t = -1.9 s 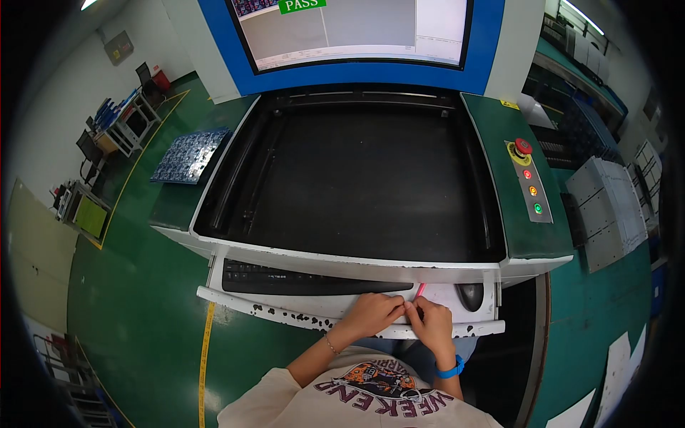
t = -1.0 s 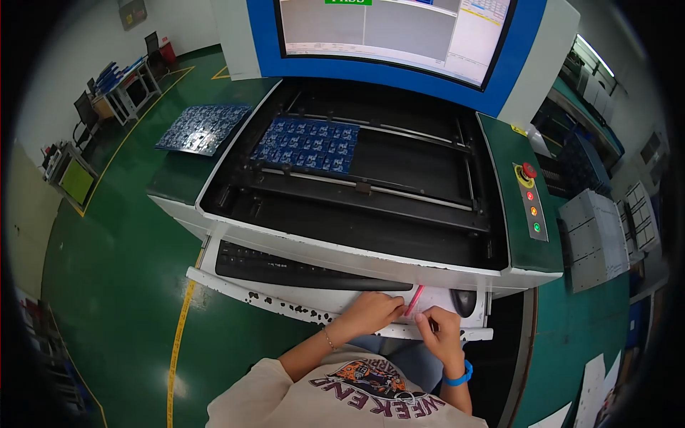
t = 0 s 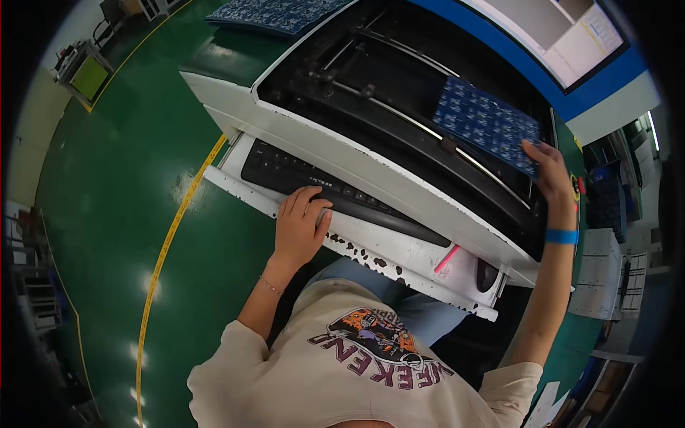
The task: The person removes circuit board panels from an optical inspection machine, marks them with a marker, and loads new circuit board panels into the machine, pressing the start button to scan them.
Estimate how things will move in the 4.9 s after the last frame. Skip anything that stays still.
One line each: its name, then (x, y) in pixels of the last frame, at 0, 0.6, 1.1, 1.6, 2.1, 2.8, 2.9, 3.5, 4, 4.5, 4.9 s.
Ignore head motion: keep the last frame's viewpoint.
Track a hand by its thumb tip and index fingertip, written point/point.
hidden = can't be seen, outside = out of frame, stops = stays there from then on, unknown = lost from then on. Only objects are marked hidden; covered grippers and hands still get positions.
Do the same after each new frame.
blue circuit board panel: (488, 126) (412, 278) (386, 263) (408, 270) (442, 292) (448, 310) (448, 308) (436, 287) (432, 283) (442, 282) (443, 278)
pink marker: (446, 258) (449, 256) (451, 254) (455, 293) (506, 333) (478, 336) (475, 336) (502, 322) hidden hidden hidden
left hand: (328, 213)/(327, 204) (342, 226)/(369, 222) (320, 223)/(362, 223) (349, 230)/(384, 228) (397, 248)/(432, 253) (405, 275)/(438, 287) (405, 276)/(436, 288) (394, 243)/(427, 246) (385, 239)/(417, 240) (388, 236)/(419, 241) (401, 236)/(432, 244)
right hand: (524, 139)/(522, 147) (460, 299)/(466, 272) (450, 265)/(457, 264) (467, 285)/(460, 272) (546, 346)/(528, 337) (489, 297)/(493, 314) (488, 296)/(491, 313) (512, 309)/(510, 306) (458, 285)/(468, 276) (500, 282)/(480, 271) (492, 273)/(478, 259)

